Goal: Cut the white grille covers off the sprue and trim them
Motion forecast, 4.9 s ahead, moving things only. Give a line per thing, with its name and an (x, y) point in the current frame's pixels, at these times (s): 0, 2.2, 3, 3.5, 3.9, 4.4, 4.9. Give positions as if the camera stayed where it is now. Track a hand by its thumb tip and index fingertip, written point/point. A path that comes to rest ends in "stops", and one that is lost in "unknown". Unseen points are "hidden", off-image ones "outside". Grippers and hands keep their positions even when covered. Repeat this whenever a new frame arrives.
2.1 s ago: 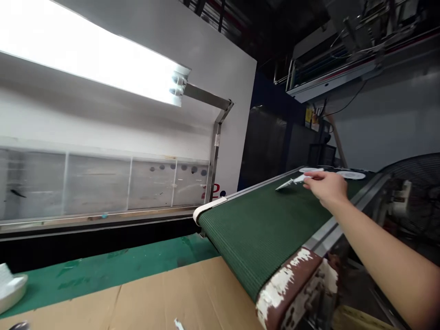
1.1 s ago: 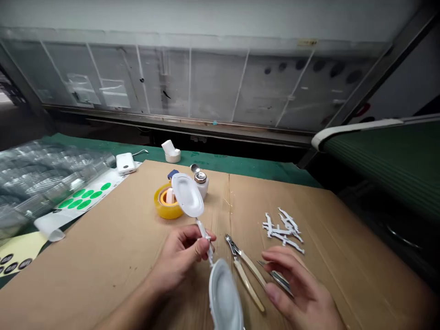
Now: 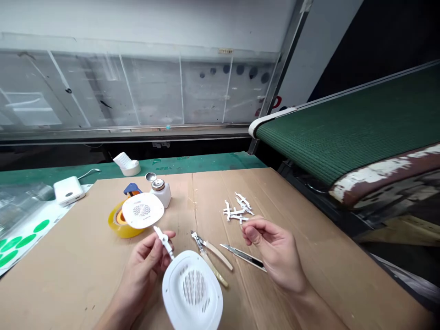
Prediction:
white grille cover: (142, 210) (127, 263) (139, 251) (137, 250) (129, 249) (111, 261) (121, 263)
white grille cover: (192, 291) (222, 243) (228, 249) (221, 243) (216, 239) (214, 236) (217, 253)
white plastic sprue: (165, 242) (179, 251) (178, 250) (176, 246) (171, 245) (168, 249) (169, 255)
left hand: (165, 238)/(173, 234) (178, 253)/(182, 243) (178, 254)/(184, 244) (178, 248)/(181, 240) (176, 245)/(176, 236) (172, 256)/(169, 235) (177, 256)/(172, 238)
right hand: (246, 227)/(243, 233) (231, 264)/(233, 221) (234, 275)/(238, 223) (248, 256)/(236, 215) (242, 233)/(239, 224) (238, 238)/(234, 228) (240, 248)/(232, 243)

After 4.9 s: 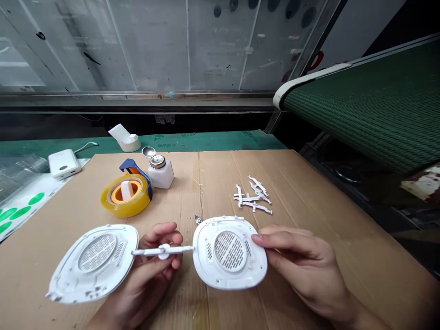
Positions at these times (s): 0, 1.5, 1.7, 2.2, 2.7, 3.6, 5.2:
white grille cover: (94, 262) (104, 260) (95, 261) (98, 257) (103, 252) (140, 237) (123, 231)
white grille cover: (230, 253) (230, 253) (229, 257) (229, 260) (228, 267) (241, 283) (225, 278)
white plastic sprue: (164, 251) (171, 252) (165, 254) (165, 254) (166, 254) (171, 257) (171, 248)
left hand: (175, 253)/(171, 226) (171, 263)/(167, 250) (171, 257)/(167, 248) (173, 256)/(167, 249) (175, 258)/(170, 249) (180, 265)/(166, 258) (181, 247)/(177, 243)
right hand: (260, 248)/(254, 245) (257, 248)/(259, 234) (256, 247)/(255, 235) (259, 250)/(250, 232) (255, 254)/(235, 251) (256, 285)/(243, 264) (244, 305)/outside

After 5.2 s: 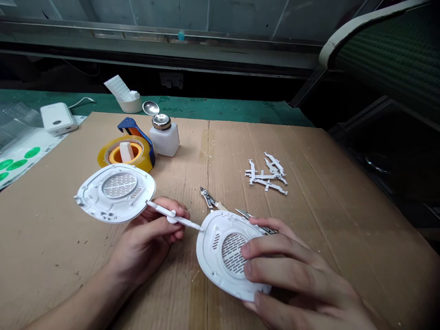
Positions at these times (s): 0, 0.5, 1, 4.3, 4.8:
white grille cover: (115, 192) (157, 196) (177, 176) (185, 236) (125, 301)
white grille cover: (234, 254) (285, 218) (296, 211) (356, 242) (318, 219)
white plastic sprue: (173, 216) (216, 205) (230, 191) (231, 235) (204, 243)
left hand: (184, 217)/(180, 212) (210, 261)/(214, 216) (164, 228)/(163, 214) (222, 292)/(196, 204) outside/(152, 237)
right hand: (252, 283)/(263, 310) (310, 224)/(306, 213) (328, 193)/(313, 186) unknown

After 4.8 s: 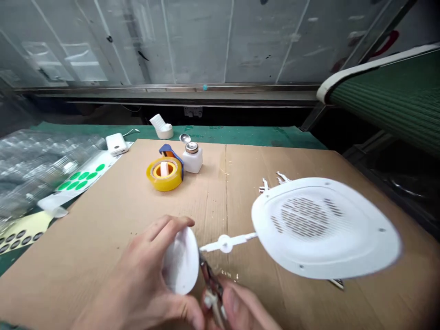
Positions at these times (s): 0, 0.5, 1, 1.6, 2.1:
white grille cover: (181, 260) (103, 264) (121, 242) stops
white grille cover: (323, 226) (214, 226) (214, 226) (213, 258) (216, 256)
white plastic sprue: (226, 243) (183, 253) (179, 252) (214, 325) (216, 327)
cream-handled cutting pliers: hidden hidden (277, 240) (282, 219) (283, 212)
left hand: (210, 312)/(193, 225) (117, 284)/(120, 234) (184, 219)/(223, 224) (192, 268)/(236, 230) (214, 286)/(215, 217)

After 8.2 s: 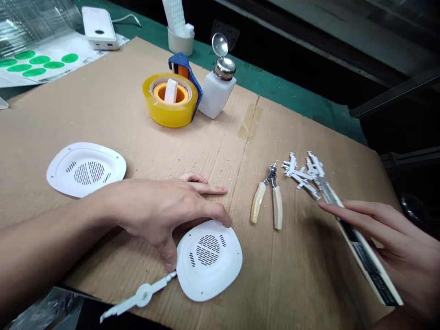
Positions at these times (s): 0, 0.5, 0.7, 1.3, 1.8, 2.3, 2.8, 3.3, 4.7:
white grille cover: (209, 258) (197, 204) (202, 208) (194, 174) (213, 198) (222, 208) (221, 212) (218, 209) (192, 208)
white plastic sprue: (143, 294) (210, 259) (215, 255) (217, 155) (247, 202) (251, 229) (258, 232) (255, 224) (257, 128)
cream-handled cutting pliers: (268, 193) (267, 189) (266, 188) (298, 227) (253, 245) (258, 254) (256, 254) (254, 251) (254, 210)
slim utility knife: (359, 243) (357, 241) (356, 240) (353, 237) (353, 237) (353, 237) (353, 237) (353, 237) (306, 203)
left hand: (178, 271)/(228, 230) (182, 249)/(216, 177) (180, 250)/(238, 206) (221, 195)/(200, 155) (225, 220)/(227, 177) (225, 229)/(239, 186) (225, 231)/(240, 189) (224, 228)/(239, 187) (201, 139)/(255, 199)
right hand: (337, 222)/(318, 206) (254, 208)/(269, 200) (270, 208)/(271, 203) (341, 269)/(284, 218) (261, 272)/(245, 271) (254, 266)/(242, 265) (250, 265)/(244, 273) (243, 253)/(230, 255) (303, 202)/(299, 200)

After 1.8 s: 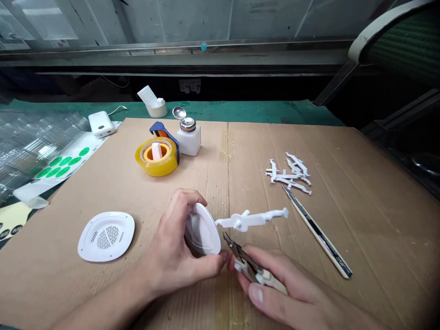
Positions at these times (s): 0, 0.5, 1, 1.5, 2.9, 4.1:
white grille cover: (202, 231) (211, 238) (211, 241) (210, 239) (180, 247) (212, 281)
white plastic sprue: (247, 220) (259, 247) (267, 248) (262, 241) (231, 153) (231, 153)
cream-handled cutting pliers: (247, 264) (254, 273) (256, 273) (253, 270) (244, 230) (244, 230)
slim utility knife: (318, 233) (318, 233) (318, 233) (318, 233) (295, 207) (285, 244)
left hand: (219, 248)/(206, 211) (222, 256)/(217, 216) (223, 258)/(218, 218) (222, 255)/(219, 215) (176, 193)/(228, 224) (233, 232)/(261, 316)
right hand: (251, 288)/(245, 293) (250, 285)/(243, 288) (250, 286)/(250, 296) (243, 275)/(235, 281) (293, 206)/(293, 204) (252, 264)/(255, 258)

